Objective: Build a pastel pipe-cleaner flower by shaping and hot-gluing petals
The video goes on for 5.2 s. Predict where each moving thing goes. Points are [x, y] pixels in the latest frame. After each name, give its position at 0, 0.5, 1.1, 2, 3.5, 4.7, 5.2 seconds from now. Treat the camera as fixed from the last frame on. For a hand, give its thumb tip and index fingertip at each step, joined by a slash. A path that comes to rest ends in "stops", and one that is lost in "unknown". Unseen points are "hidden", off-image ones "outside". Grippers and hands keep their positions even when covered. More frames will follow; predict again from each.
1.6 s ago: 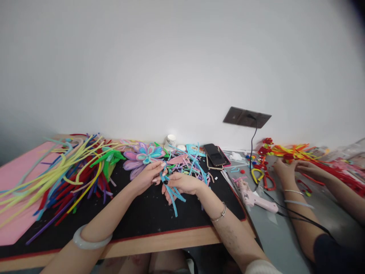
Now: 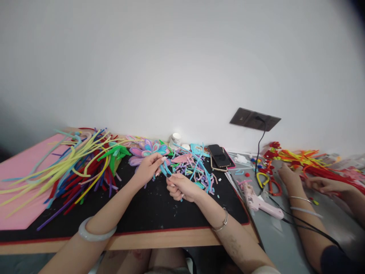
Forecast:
bunch of light blue pipe cleaners: [169, 174] [174, 170] [172, 177] [173, 178] [158, 188] [156, 190] [158, 188]
left hand: [165, 158]/[161, 165] [167, 157]/[163, 162] [169, 159]/[172, 164] [164, 159]/[166, 165] [177, 173]/[172, 181] [177, 175]/[172, 184] [176, 172]/[170, 180]
right hand: [166, 177]/[174, 185] [176, 169]/[182, 180] [171, 177]/[181, 187] [171, 176]/[182, 189] [179, 172]/[176, 170] [178, 176]/[181, 183] [181, 174]/[178, 173]

